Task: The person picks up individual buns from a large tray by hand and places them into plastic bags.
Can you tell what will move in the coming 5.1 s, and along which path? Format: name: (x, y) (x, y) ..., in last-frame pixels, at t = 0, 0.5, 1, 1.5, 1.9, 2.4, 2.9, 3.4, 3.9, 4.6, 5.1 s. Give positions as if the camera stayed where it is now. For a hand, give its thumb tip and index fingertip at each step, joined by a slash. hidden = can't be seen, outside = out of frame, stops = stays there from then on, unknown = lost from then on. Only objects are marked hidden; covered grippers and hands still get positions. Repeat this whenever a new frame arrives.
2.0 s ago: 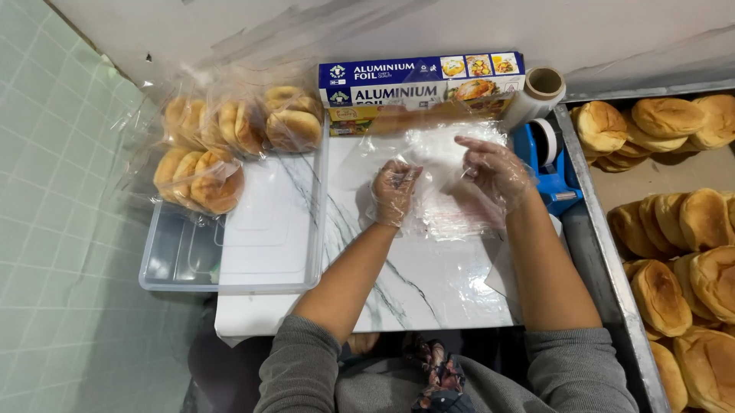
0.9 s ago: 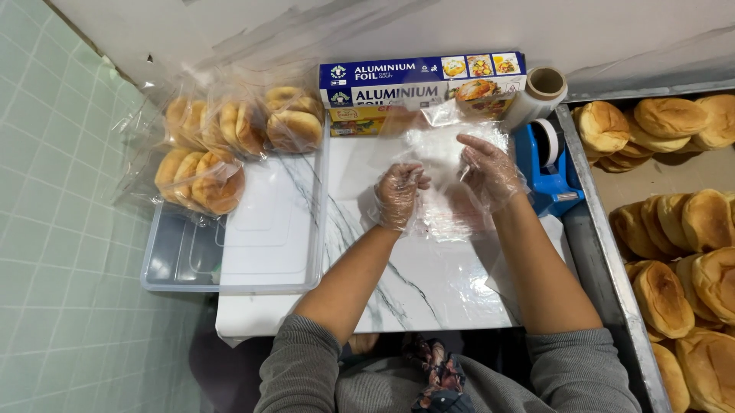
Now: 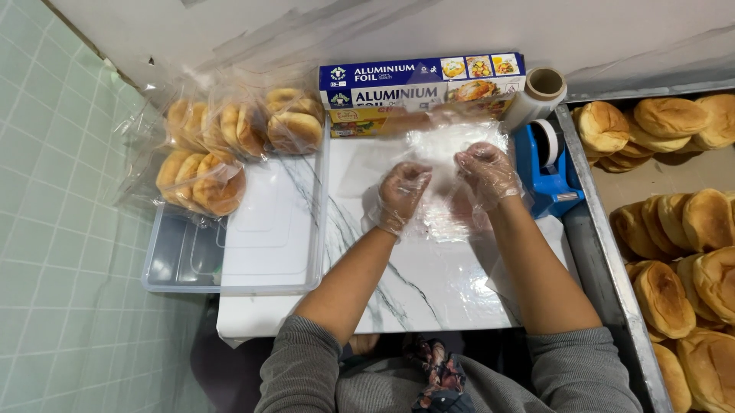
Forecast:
clear plastic bag: (442, 140) (443, 148) (443, 152) (452, 160) (459, 165) (456, 162) (444, 161) (445, 157) (433, 178) (423, 174) (428, 168)
left hand: (434, 172)/(425, 165) (426, 172)/(419, 158) (429, 176)/(425, 162) (421, 168)/(420, 165) (425, 174)/(421, 173) (418, 165)/(418, 160) (416, 165)/(415, 147) (418, 165)/(424, 161) (433, 177)/(428, 180) (415, 169)/(420, 176) (440, 179)/(437, 172)
right hand: (457, 154)/(468, 150) (461, 154)/(468, 148) (463, 152)/(467, 134) (483, 141)/(456, 142) (487, 143)/(446, 131) (469, 163)/(441, 156) (441, 180)/(413, 163) (435, 172)/(415, 153) (426, 165)/(415, 170) (421, 177)/(409, 151) (436, 169)/(429, 138)

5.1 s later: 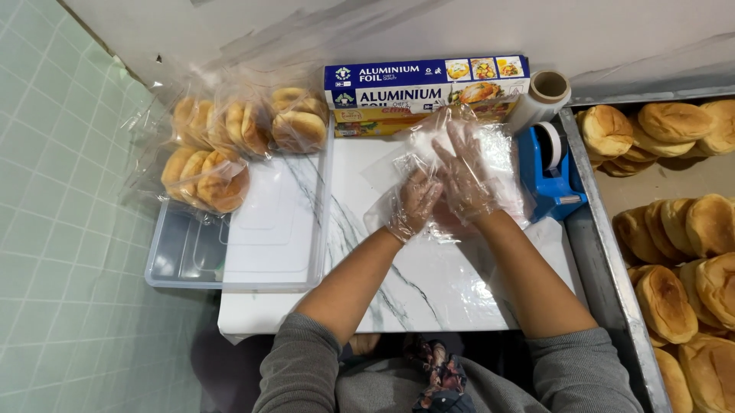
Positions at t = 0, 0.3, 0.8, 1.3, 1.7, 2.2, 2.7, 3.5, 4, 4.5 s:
clear plastic bag: (431, 170) (444, 167) (448, 166) (452, 169) (449, 183) (489, 167) (467, 196) stops
left hand: (442, 181)/(439, 174) (435, 190)/(437, 176) (411, 169)/(423, 181) (411, 162)/(402, 139) (384, 159)/(405, 140) (405, 163)/(400, 138) (422, 172)/(422, 144) (401, 164)/(415, 151) stops
right hand: (438, 171)/(432, 139) (449, 163)/(450, 126) (427, 184)/(419, 151) (426, 178)/(423, 145) (423, 179)/(417, 160) (496, 152)/(482, 116) (447, 176)/(429, 155) (483, 173)/(466, 141) (597, 82)/(592, 58) outside

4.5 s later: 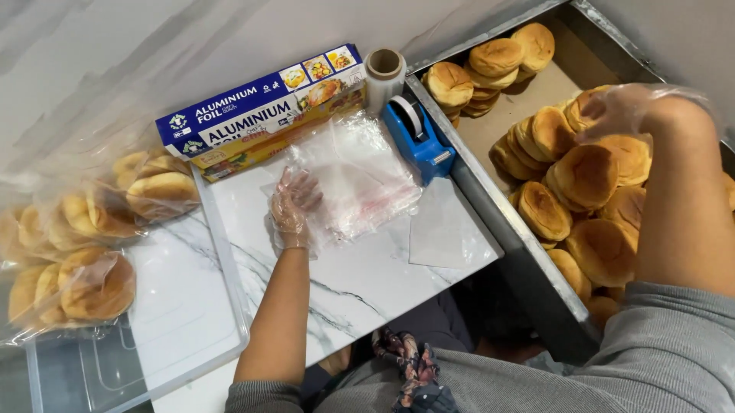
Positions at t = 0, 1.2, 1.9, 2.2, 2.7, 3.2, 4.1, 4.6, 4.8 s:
clear plastic bag: (356, 184) (356, 184) (356, 184) (356, 184) (346, 181) (342, 176) (329, 164) stops
round golden bun: hidden (514, 142) (469, 123) (394, 112) (351, 111) (323, 152) (302, 154) (309, 151) (307, 149)
left hand: (276, 191)/(287, 168) (272, 184)/(279, 168) (271, 185)/(277, 167) (271, 187)/(280, 165) (259, 188)/(268, 165) (305, 183)/(279, 163) (307, 187)/(285, 170) (305, 186)/(273, 164) (318, 189)/(281, 169)
right hand: (578, 140)/(585, 115) (510, 169)/(510, 174) (481, 135)/(505, 114) (401, 97)/(413, 98) (361, 90)/(372, 91) (317, 127)/(321, 132) (317, 169)/(312, 147) (321, 161)/(320, 144) (320, 165)/(319, 143)

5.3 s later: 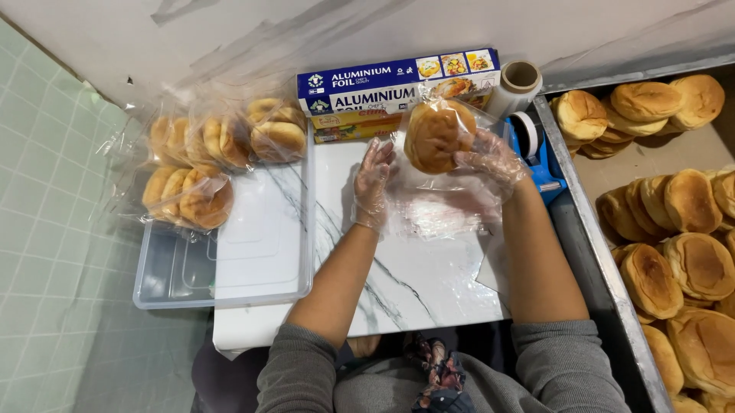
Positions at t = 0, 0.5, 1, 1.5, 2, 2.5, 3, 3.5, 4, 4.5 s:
clear plastic bag: (448, 147) (438, 153) (404, 134) (417, 135) (429, 156) (418, 164) (423, 163) (238, 146) (272, 144) (276, 148)
round golden bun: (440, 137) (420, 149) (382, 138) (399, 141) (422, 167) (413, 174) (422, 177) (243, 160) (277, 157) (277, 158)
left hand: (389, 164)/(374, 138) (419, 182)/(409, 164) (388, 158)/(385, 151) (416, 166)/(409, 147) (407, 169)/(392, 150) (382, 156)/(384, 156) (420, 191)/(403, 156) (237, 176)/(218, 176) (268, 166)/(257, 151) (246, 154)/(231, 157)
right hand: (453, 158)/(451, 131) (451, 169)/(451, 151) (523, 116)/(505, 112) (414, 163)/(418, 147) (430, 175)/(430, 155) (426, 179)/(422, 158) (437, 177)/(428, 154) (460, 148)/(432, 150) (461, 147)/(433, 150) (468, 142)/(438, 146)

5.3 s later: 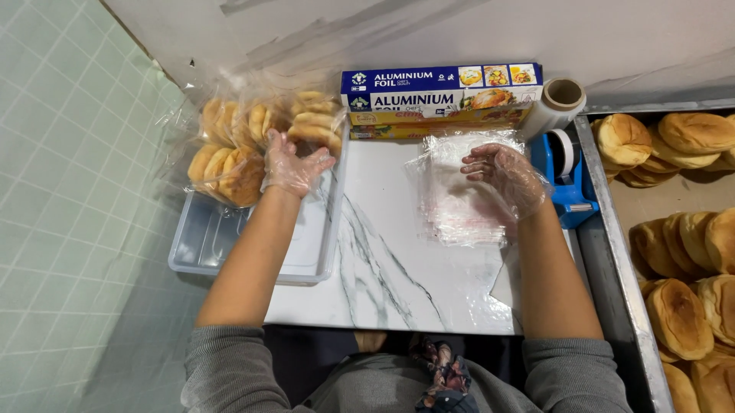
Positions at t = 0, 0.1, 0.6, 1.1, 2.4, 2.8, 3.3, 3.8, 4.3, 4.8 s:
left hand: (270, 127)/(287, 131) (270, 123)/(293, 124) (280, 122)/(299, 124) (286, 122)/(297, 125) (436, 182)/(428, 169) (433, 175)/(426, 168) (433, 176)/(423, 177) (417, 169)/(421, 174) (422, 169)/(426, 173) (424, 171)/(426, 175)
right hand: (503, 151)/(475, 151) (499, 153)/(475, 151) (459, 205)/(459, 175) (469, 206)/(465, 186) (506, 148)/(461, 164) (494, 175)/(483, 156) (482, 179)/(485, 165) (493, 169)/(497, 168) (481, 163)/(495, 165) (480, 158)/(514, 169)

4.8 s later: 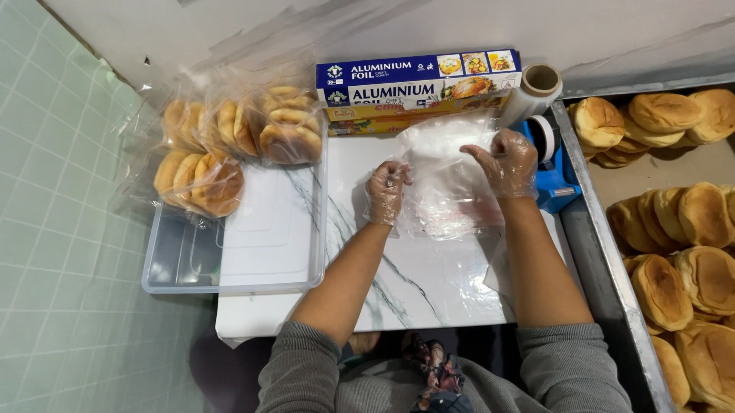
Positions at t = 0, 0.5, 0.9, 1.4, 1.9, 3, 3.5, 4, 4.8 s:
clear plastic bag: (446, 170) (445, 170) (443, 172) (441, 170) (444, 182) (448, 185) (466, 165) (465, 165) (438, 187)
left hand: (405, 163)/(408, 167) (400, 162)/(404, 168) (405, 161)/(407, 170) (390, 159)/(404, 162) (387, 163)/(405, 171) (392, 160)/(405, 163) (402, 164)/(404, 173) (417, 171)/(418, 181) (377, 169)/(383, 131)
right hand: (461, 146)/(496, 155) (467, 146)/(470, 136) (450, 163)/(453, 142) (456, 158)/(463, 139) (453, 159)/(444, 157) (456, 146)/(422, 151) (507, 132)/(468, 108) (511, 136)/(458, 113) (423, 223)/(401, 154)

